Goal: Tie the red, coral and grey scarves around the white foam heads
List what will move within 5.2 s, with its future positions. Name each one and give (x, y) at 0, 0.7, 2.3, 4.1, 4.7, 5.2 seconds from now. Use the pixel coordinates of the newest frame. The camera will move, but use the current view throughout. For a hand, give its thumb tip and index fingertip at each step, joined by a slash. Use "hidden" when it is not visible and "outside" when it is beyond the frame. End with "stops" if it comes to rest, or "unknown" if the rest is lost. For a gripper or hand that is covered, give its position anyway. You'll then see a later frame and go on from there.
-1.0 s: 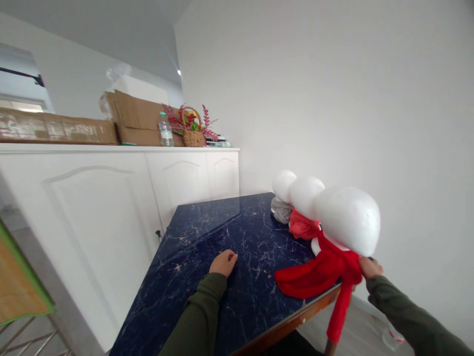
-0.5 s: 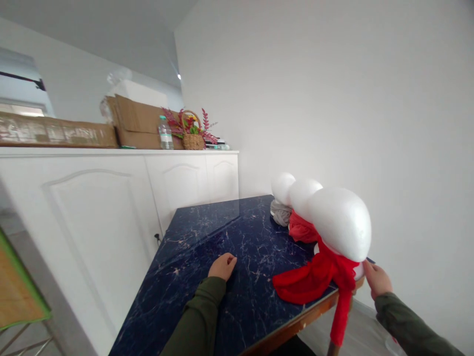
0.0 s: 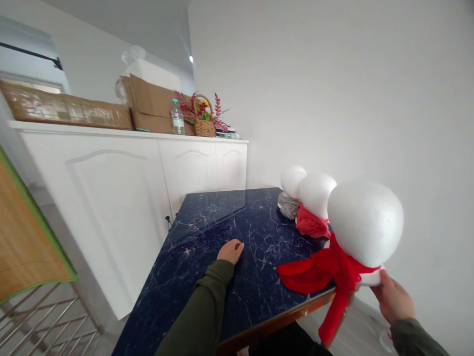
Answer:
white foam head: (365, 225) (253, 194) hidden (257, 203) stops
red scarf: (333, 268) (245, 251) (235, 235) (294, 258) (314, 270) (329, 273)
left hand: (243, 245)/(242, 249) (229, 235)/(229, 229) (203, 233)/(196, 227) (227, 240)/(225, 237) (270, 258)/(258, 238) (281, 261)/(275, 245)
right hand: (380, 268)/(372, 270) (266, 222)/(264, 224) unknown

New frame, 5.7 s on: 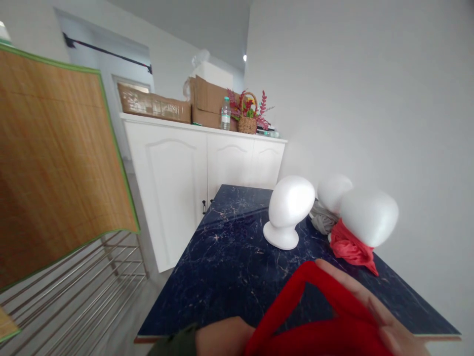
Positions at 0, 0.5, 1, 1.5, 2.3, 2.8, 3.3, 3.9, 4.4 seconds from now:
white foam head: (290, 208) (290, 208) (290, 208) (290, 208) (290, 208) (290, 208) (287, 208) (222, 171) (224, 179)
red scarf: hidden (241, 214) (248, 221) (249, 236) (241, 217) (251, 208) (256, 202) stops
right hand: (385, 328)/(326, 268) (245, 251)/(246, 229) (253, 270)/(249, 257) (244, 247)/(242, 244) (234, 251)/(233, 242) unknown

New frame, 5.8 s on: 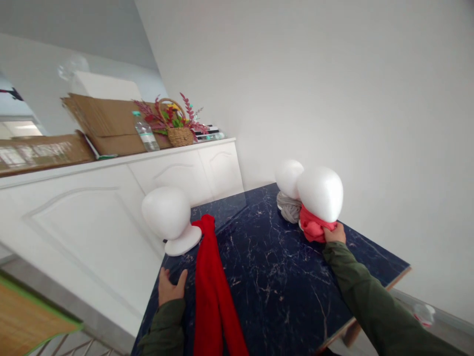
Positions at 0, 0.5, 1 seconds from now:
white foam head: (321, 196) (321, 213) (272, 222)
coral scarf: (314, 226) (287, 247) (272, 260)
left hand: (185, 269)/(163, 267) (283, 291)/(285, 275) (280, 267)/(265, 254)
right hand: (323, 225)/(331, 223) (302, 253)/(301, 243) (279, 275)/(285, 257)

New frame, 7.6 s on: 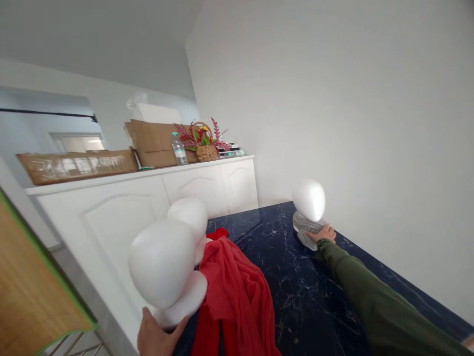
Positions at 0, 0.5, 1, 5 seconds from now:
white foam head: (309, 201) (313, 203) (319, 241) (333, 257)
grey scarf: (307, 229) (314, 234) (339, 314) (290, 315)
right hand: (308, 231)/(321, 224) (319, 232)/(320, 230) (338, 299)/(338, 285) (316, 338)/(311, 337)

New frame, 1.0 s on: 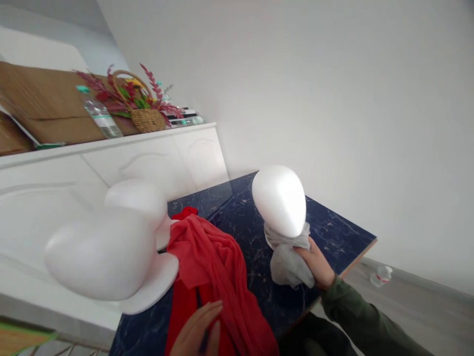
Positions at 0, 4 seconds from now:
white foam head: (279, 202) (292, 213)
grey scarf: (290, 259) (247, 272)
left hand: (234, 327)/(239, 308) (212, 215)/(210, 210)
right hand: (295, 245)/(295, 234) (278, 277)/(275, 277)

